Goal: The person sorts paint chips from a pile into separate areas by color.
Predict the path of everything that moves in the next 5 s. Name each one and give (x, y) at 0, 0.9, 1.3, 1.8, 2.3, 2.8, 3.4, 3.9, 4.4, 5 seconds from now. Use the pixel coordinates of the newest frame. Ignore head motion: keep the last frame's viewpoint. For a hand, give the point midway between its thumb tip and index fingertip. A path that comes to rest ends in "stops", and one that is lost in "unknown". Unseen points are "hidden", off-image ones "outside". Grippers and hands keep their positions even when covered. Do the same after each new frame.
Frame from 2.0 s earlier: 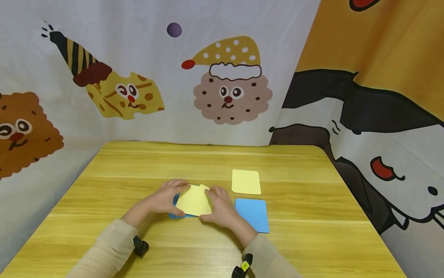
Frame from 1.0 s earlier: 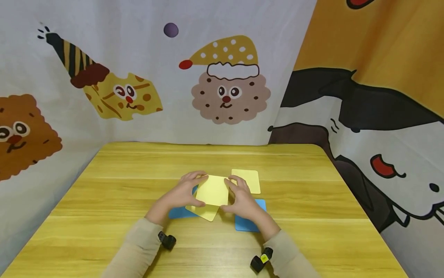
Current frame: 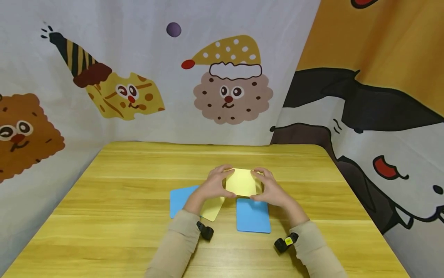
left hand: (237, 183) (245, 181) (245, 182) (240, 181) (227, 186) (214, 194) (202, 201) stops
right hand: (252, 185) (258, 182) (258, 182) (257, 180) (247, 184) (231, 195) (213, 207) stops

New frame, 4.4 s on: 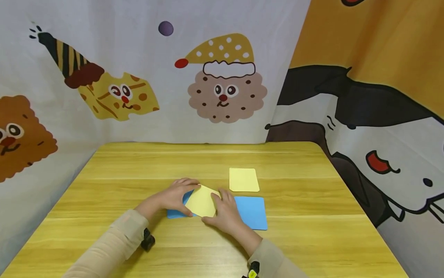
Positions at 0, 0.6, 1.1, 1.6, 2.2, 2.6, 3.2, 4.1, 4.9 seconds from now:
yellow paint chip: (202, 202) (202, 201) (203, 198) (221, 186) (237, 179) (242, 177) stops
left hand: (198, 201) (198, 200) (198, 196) (215, 185) (232, 179) (236, 177) (238, 178) (232, 179) (206, 186)
right hand: (208, 207) (208, 206) (209, 202) (228, 189) (244, 181) (249, 179) (249, 180) (243, 180) (221, 192)

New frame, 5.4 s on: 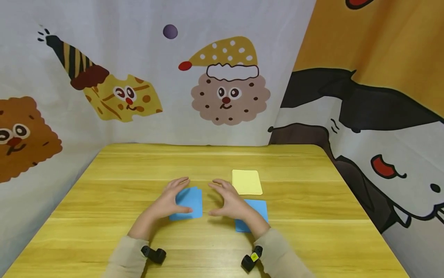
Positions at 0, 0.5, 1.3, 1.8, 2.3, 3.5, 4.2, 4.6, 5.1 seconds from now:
blue paint chip: (186, 203) (186, 203) (185, 203) (185, 204) (184, 205) (220, 202) (243, 210) (249, 212) (250, 215)
left hand: (192, 196) (183, 202) (176, 206) (177, 207) (177, 208) (213, 204) (236, 212) (242, 216) (243, 218)
right hand: (209, 199) (199, 201) (193, 203) (193, 204) (193, 205) (229, 204) (251, 214) (256, 218) (257, 219)

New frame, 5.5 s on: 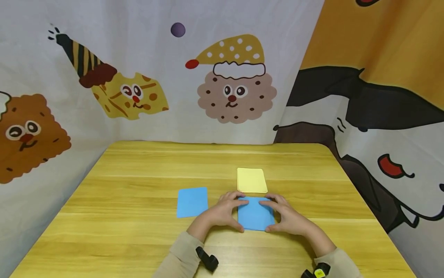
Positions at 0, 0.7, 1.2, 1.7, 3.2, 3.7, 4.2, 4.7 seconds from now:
left hand: (249, 216) (231, 207) (208, 203) (190, 204) (185, 205) (187, 205) stops
right hand: (263, 216) (252, 210) (228, 209) (209, 207) (198, 204) stops

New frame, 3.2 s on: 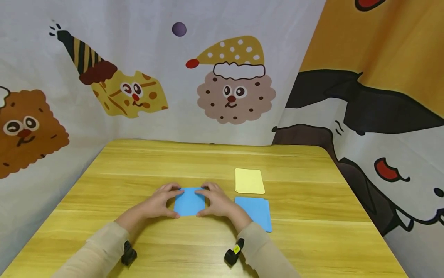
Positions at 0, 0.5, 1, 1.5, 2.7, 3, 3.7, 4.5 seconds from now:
blue paint chip: (189, 202) (190, 201) (190, 201) (192, 202) (232, 201) (241, 206) (252, 213) (252, 214)
left hand: (183, 204) (184, 204) (185, 203) (187, 204) (228, 203) (236, 207) (247, 213) (247, 216)
right hand: (196, 203) (195, 203) (195, 202) (197, 203) (238, 203) (247, 207) (258, 213) (259, 216)

